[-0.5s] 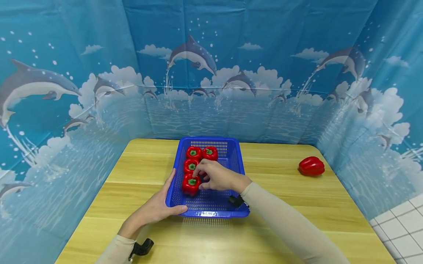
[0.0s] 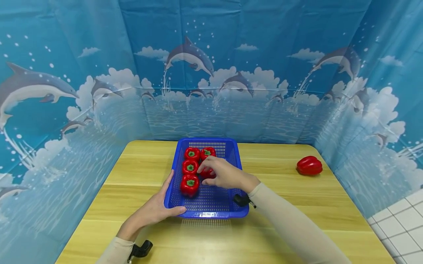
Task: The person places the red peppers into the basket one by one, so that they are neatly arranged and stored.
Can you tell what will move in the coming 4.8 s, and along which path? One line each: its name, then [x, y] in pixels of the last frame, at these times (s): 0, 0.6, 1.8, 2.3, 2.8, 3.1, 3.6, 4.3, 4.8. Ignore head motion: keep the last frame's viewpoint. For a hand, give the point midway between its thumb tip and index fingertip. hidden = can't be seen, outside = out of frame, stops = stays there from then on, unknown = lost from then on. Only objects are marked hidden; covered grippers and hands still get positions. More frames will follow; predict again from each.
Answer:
right hand: [207, 179] [219, 172] [262, 162] [281, 162] [296, 160] [305, 158] [316, 158] [318, 160] [317, 163]

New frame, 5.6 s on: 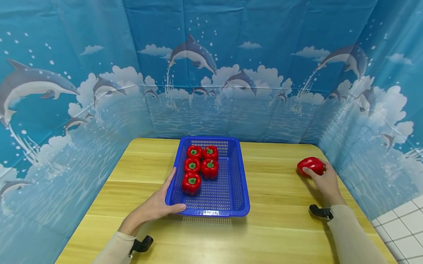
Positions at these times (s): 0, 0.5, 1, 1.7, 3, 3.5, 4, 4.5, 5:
red bell pepper: [310, 167] [309, 167] [306, 168] [300, 168] [290, 165] [285, 164] [279, 165] [273, 165] [268, 165]
right hand: [320, 163] [318, 163] [313, 163] [305, 163] [297, 158] [292, 156] [288, 156] [282, 158] [276, 160]

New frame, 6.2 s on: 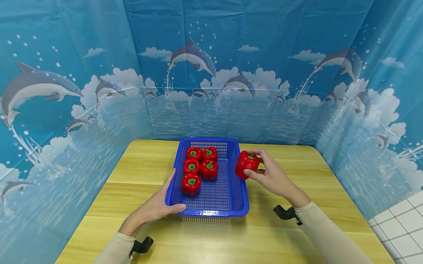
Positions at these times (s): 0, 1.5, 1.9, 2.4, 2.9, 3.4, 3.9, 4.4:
red bell pepper: [247, 165] [226, 166] [219, 169] [213, 172] [211, 179] [209, 185] stops
right hand: [252, 161] [228, 163] [223, 165] [216, 170] [215, 179] [216, 185] [216, 182] [216, 178]

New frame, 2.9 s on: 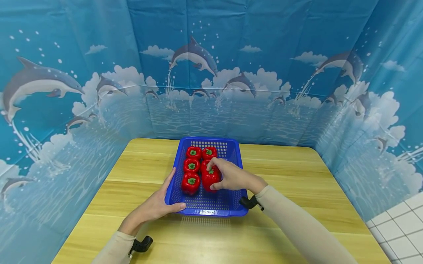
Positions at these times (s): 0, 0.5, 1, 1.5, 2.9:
right hand: [216, 179] [216, 185] [216, 181] [216, 178] [239, 167]

